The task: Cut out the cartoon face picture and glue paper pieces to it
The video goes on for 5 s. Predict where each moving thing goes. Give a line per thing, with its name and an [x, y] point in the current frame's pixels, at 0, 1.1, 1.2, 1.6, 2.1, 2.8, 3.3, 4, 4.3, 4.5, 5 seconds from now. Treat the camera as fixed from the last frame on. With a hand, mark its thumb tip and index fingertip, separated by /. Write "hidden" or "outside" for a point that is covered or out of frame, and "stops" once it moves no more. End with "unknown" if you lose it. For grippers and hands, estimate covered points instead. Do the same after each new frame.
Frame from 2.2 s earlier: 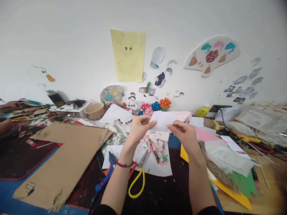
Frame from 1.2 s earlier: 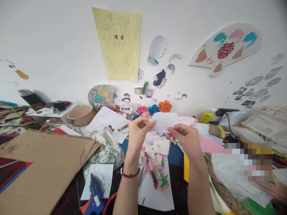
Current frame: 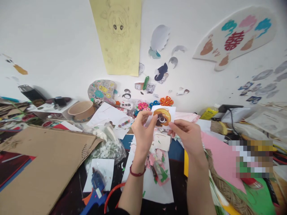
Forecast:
cartoon face paper cutout: [162, 117] [165, 117] [165, 117] [170, 121] [167, 196] [160, 196] [161, 197] [161, 198] [168, 196] [166, 192] [156, 166]
small white paper rectangle: [163, 117] [166, 118] [167, 118] [172, 122] [166, 204] [159, 197] [160, 197] [160, 198] [167, 197] [165, 193] [156, 165]
scissors with red and yellow handles: [116, 194] [116, 194] [116, 194] [116, 194] [116, 194] [116, 194] [116, 194] [116, 194] [116, 194] [131, 188] [128, 170]
left hand: [157, 115]/[152, 114] [159, 118]/[157, 116] [159, 118]/[158, 117] [164, 123]/[162, 122] [143, 207]/[144, 204] [128, 204]/[129, 193] [131, 204]/[130, 194] [131, 204]/[131, 198] [131, 204]/[131, 197] [130, 204]/[129, 194] [129, 183]/[126, 174]
right hand: [169, 123]/[169, 126] [168, 122]/[167, 125] [168, 121]/[168, 125] [176, 127]/[175, 132] [172, 205]/outside [165, 203]/outside [165, 204]/outside [165, 204]/outside [171, 206]/[171, 206] [170, 200]/[173, 208] [159, 171]/[163, 175]

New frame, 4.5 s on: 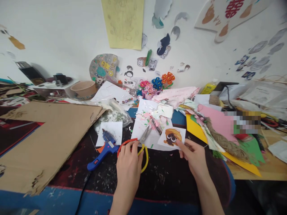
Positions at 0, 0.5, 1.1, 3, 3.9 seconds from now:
cartoon face paper cutout: [173, 137] [163, 118] [159, 129] [163, 144] [163, 144]
small white paper rectangle: [172, 138] [164, 118] [158, 131] [162, 150] [162, 150]
scissors with red and yellow handles: [139, 143] [136, 127] [133, 132] stops
left hand: [140, 150]/[139, 143] [138, 132]/[135, 127] [146, 131]/[143, 132] [155, 147]/[156, 147] [154, 147]/[155, 149]
right hand: [177, 141]/[179, 149] [166, 120]/[169, 127] [162, 130]/[165, 136] [215, 119]/[215, 116] [187, 110]/[182, 107]

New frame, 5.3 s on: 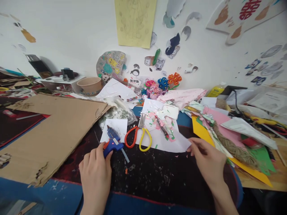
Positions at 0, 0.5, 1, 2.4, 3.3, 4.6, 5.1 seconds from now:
cartoon face paper cutout: [182, 142] [166, 147] [181, 145] [162, 151] [173, 151] [165, 149] [126, 117]
left hand: [110, 150]/[103, 144] [166, 170]/[168, 159] [164, 168]/[166, 160] [154, 155]/[154, 162] [160, 163]/[162, 156] [133, 154]/[133, 150] [108, 154]/[103, 145]
right hand: [189, 142]/[188, 141] [170, 154]/[170, 154] [192, 142]/[191, 144] [167, 158]/[166, 161] [182, 156]/[180, 155] [176, 157]/[175, 158] [135, 122]/[135, 126]

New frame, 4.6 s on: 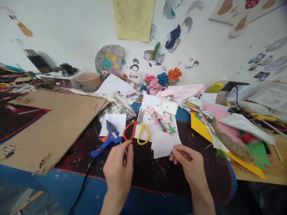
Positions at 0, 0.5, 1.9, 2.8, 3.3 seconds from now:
cartoon face paper cutout: [162, 143] [124, 112] [159, 122] [156, 125] [156, 125]
blue hot glue gun: [111, 139] [112, 138] hidden [152, 153] [152, 153]
left hand: [131, 147]/[131, 142] [108, 146]/[103, 138] unknown
right hand: [173, 150]/[172, 151] [133, 116]/[134, 120] [169, 131]/[169, 132] [167, 133]/[167, 133] [167, 134]/[167, 133]

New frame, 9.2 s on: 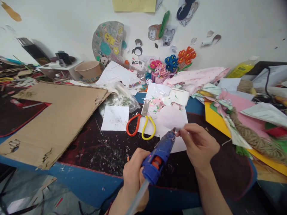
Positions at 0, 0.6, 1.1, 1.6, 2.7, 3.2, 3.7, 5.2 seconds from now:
blue hot glue gun: [160, 156] [162, 158] [160, 157] [163, 158] [151, 154] [157, 156] [151, 153] [147, 150]
left hand: [143, 160]/[153, 159] [149, 168]/[156, 163] [148, 165]/[155, 162] [148, 167]/[155, 163] [139, 160]/[148, 158] [144, 162]/[151, 161] [137, 157]/[142, 168] [134, 156]/[140, 165]
right hand: [180, 130]/[181, 131] [180, 129]/[180, 130] [181, 129]/[181, 130] [182, 129]/[182, 130] [185, 128]/[185, 129] [184, 128]/[186, 128] [185, 128]/[186, 128] [183, 130]/[185, 130]

